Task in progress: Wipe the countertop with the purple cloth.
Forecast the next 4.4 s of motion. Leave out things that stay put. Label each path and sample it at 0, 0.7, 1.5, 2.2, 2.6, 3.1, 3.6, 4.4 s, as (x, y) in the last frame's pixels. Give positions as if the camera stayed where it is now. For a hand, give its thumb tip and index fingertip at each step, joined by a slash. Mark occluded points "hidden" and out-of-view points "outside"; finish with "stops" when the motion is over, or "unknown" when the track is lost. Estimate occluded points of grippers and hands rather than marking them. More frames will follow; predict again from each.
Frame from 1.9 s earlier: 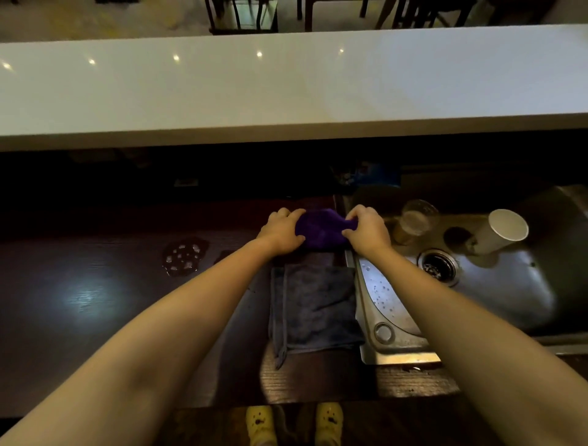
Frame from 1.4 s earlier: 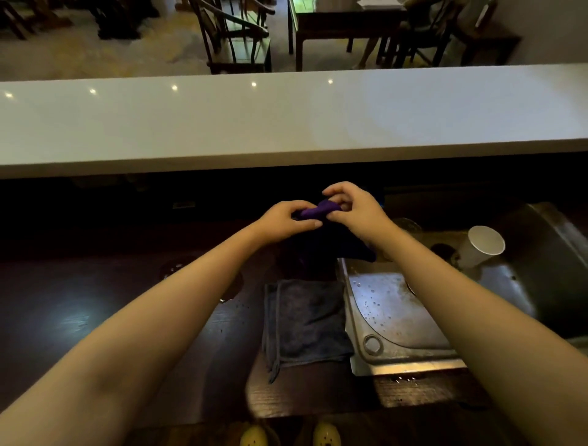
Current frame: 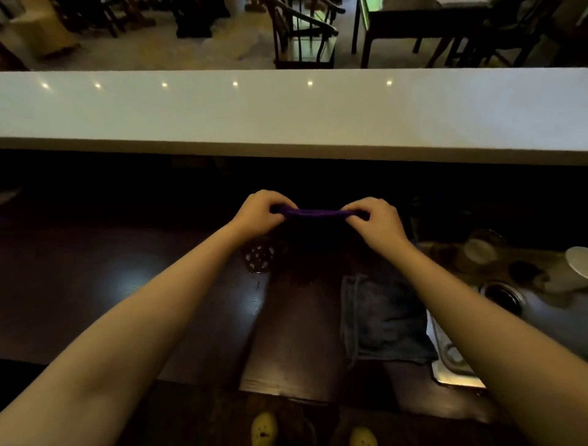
purple cloth: (317, 219) (296, 265) (263, 251) (226, 230) (192, 230) (200, 265) (283, 306) (149, 282)
left hand: (284, 216)/(296, 208) (201, 262)/(196, 242) (194, 266)/(191, 245) (169, 277)/(161, 254) (157, 310)/(149, 284) (153, 340)/(145, 309) (151, 340)/(144, 309) (90, 324)/(86, 298)
right hand: (348, 217)/(341, 209) (272, 281)/(294, 247) (245, 252)/(251, 236) (201, 244)/(210, 221) (169, 240)/(173, 222) (184, 282)/(183, 261) (262, 325)/(271, 293) (123, 302)/(130, 275)

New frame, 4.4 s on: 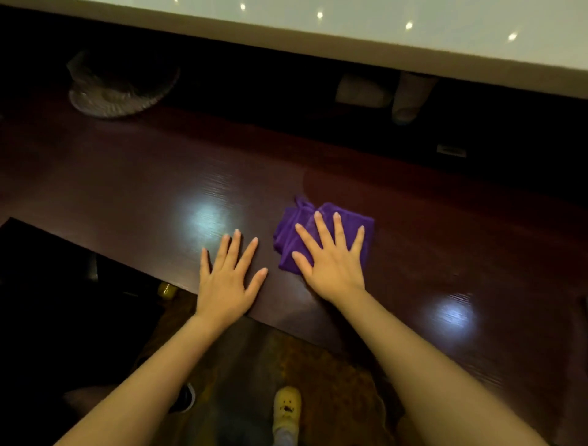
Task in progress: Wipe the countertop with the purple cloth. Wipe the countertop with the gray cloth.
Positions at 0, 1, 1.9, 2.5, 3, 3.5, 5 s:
purple cloth: (323, 236) (269, 246) (508, 371) (532, 382) (565, 391) outside outside
left hand: (263, 270)/(253, 238) (248, 307)/(223, 272) (481, 391)/(468, 335) (546, 337)/(506, 293) outside outside outside
right hand: (295, 253)/(300, 223) (249, 259)/(250, 233) (487, 390)/(490, 345) (578, 387)/(580, 343) outside outside outside

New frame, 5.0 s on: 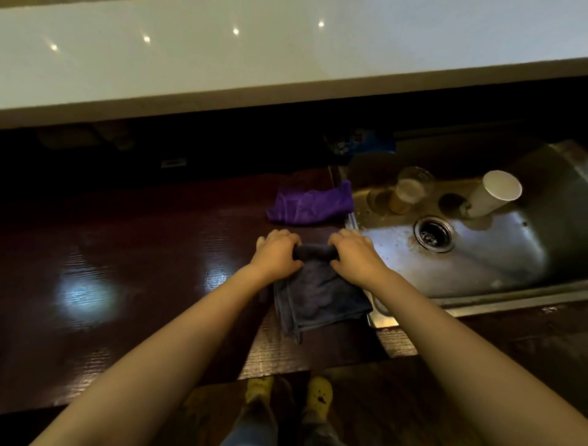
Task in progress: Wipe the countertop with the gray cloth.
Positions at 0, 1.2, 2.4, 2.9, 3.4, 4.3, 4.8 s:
gray cloth: (319, 288) (235, 265) (247, 276) (229, 320) (191, 287) (145, 243) (106, 342)
left hand: (300, 261)/(299, 247) (179, 232)/(179, 213) (132, 292)/(126, 261) (132, 294)/(126, 262) (88, 289)/(93, 261) (37, 305)/(49, 271) outside
right hand: (333, 258)/(330, 242) (214, 280)/(211, 248) (212, 291)/(217, 258) (180, 340)/(201, 301) (144, 300)/(155, 266) (99, 254)/(109, 226) (38, 369)/(55, 326)

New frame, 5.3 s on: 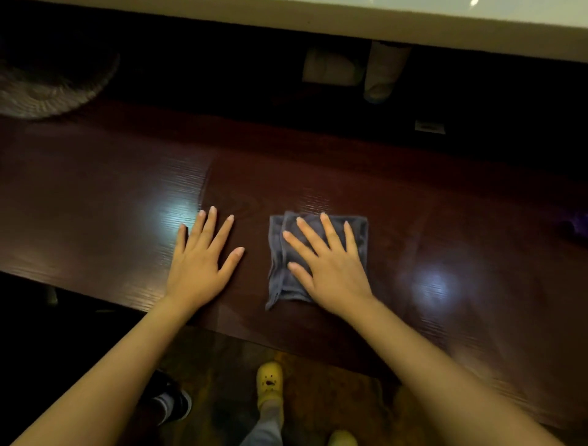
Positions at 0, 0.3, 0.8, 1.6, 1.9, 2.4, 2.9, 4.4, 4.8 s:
gray cloth: (318, 258) (291, 183) (246, 172) (272, 305) (345, 328) (394, 354) (391, 346) (240, 235) (229, 260)
left hand: (239, 249)/(229, 214) (239, 249)/(230, 215) (210, 254)/(199, 221) (226, 336)/(201, 291) (308, 365)/(285, 309) (377, 331)/(347, 308) (389, 332)/(362, 306) (200, 203)/(195, 190) (205, 246)/(193, 240)
right hand: (292, 265)/(290, 233) (266, 186)/(266, 160) (221, 173)/(223, 148) (260, 328)/(246, 294) (333, 349)/(319, 310) (403, 353)/(415, 305) (411, 340)/(433, 329) (266, 224)/(279, 197) (259, 252)/(266, 231)

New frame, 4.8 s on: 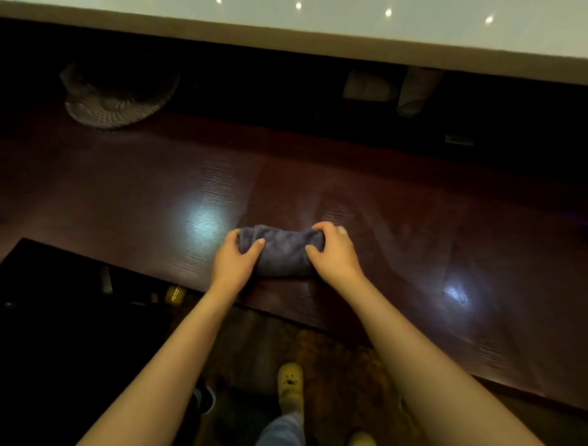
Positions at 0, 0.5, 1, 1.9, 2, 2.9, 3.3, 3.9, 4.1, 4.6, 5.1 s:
gray cloth: (282, 252) (282, 253) (277, 165) (342, 202) (346, 165) (402, 282) (410, 159) (505, 279) (471, 305) (479, 307) (465, 317)
left hand: (262, 239)/(249, 234) (224, 228)/(226, 215) (229, 225)/(220, 206) (289, 262)/(278, 236) (297, 263)/(283, 234) (357, 264)/(347, 232) (363, 266)/(354, 236) (366, 268)/(354, 237) (365, 268)/(352, 236) (365, 268)/(351, 235) (358, 262)/(350, 232)
right hand: (310, 245)/(314, 227) (270, 274)/(261, 249) (265, 179)/(259, 159) (334, 219)/(325, 203) (335, 178)/(329, 159) (398, 302)/(381, 275) (395, 164)/(393, 145) (486, 290)/(483, 266) (445, 312)/(450, 287) (453, 313)/(460, 290) (439, 307)/(462, 294)

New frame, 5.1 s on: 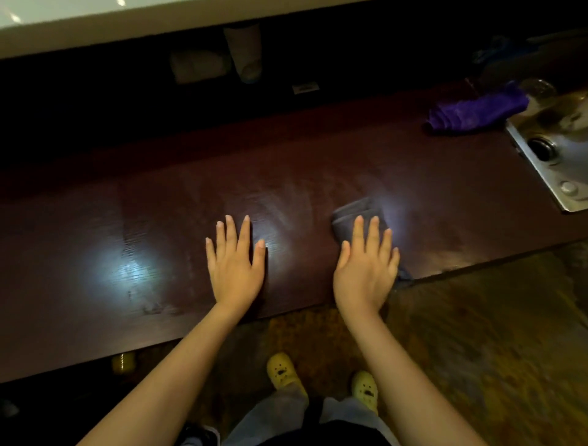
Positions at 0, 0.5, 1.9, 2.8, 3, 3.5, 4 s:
gray cloth: (367, 242) (236, 278) (301, 266) (523, 147) (521, 137) (498, 166) (503, 167)
left hand: (260, 241)/(243, 216) (129, 292)/(114, 268) (282, 264)/(259, 242) (515, 146)/(516, 129) (509, 127)/(499, 125) (480, 160)/(466, 151) (487, 157)/(469, 149)
right hand: (345, 245)/(359, 224) (213, 296)/(219, 264) (318, 266)/(317, 228) (544, 150)/(531, 142) (546, 130)/(532, 125) (512, 151)/(506, 139) (521, 142)/(513, 139)

